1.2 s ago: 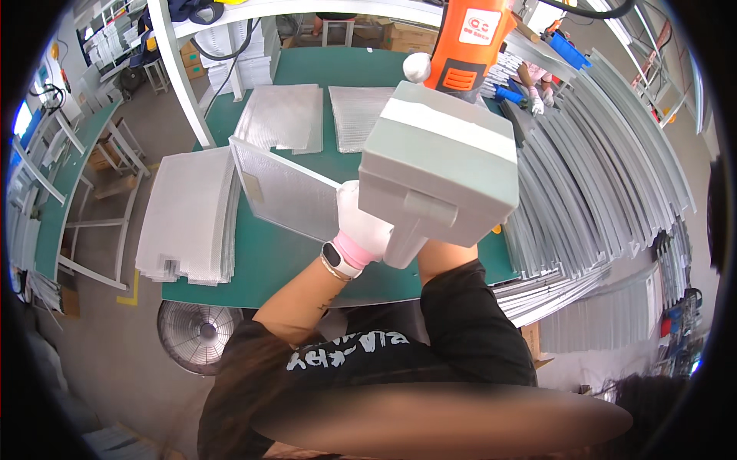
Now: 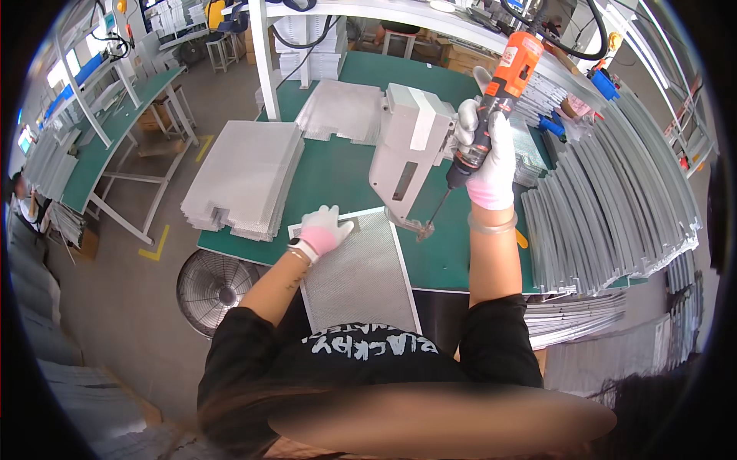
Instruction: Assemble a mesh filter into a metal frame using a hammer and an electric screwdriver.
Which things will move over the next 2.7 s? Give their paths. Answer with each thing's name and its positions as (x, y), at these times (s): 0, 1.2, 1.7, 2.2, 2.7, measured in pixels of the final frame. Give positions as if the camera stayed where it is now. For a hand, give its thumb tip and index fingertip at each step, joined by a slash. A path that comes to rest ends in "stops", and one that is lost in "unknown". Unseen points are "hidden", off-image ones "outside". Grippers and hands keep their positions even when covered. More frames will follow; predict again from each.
orange electric screwdriver with gray screw feeder: (486, 121) (451, 153) (426, 163) (405, 203) (411, 207)
metal-framed mesh filter: (357, 276) (384, 304) (390, 308) (415, 311) (425, 316)
left hand: (348, 221)/(334, 206) (370, 285)/(382, 271) (377, 289)/(384, 280) (384, 279)/(380, 260) (385, 289)/(385, 255)
right hand: (503, 113)/(480, 73) (474, 143)/(438, 95) (448, 164)/(400, 108) (439, 208)/(369, 187) (441, 201)/(364, 174)

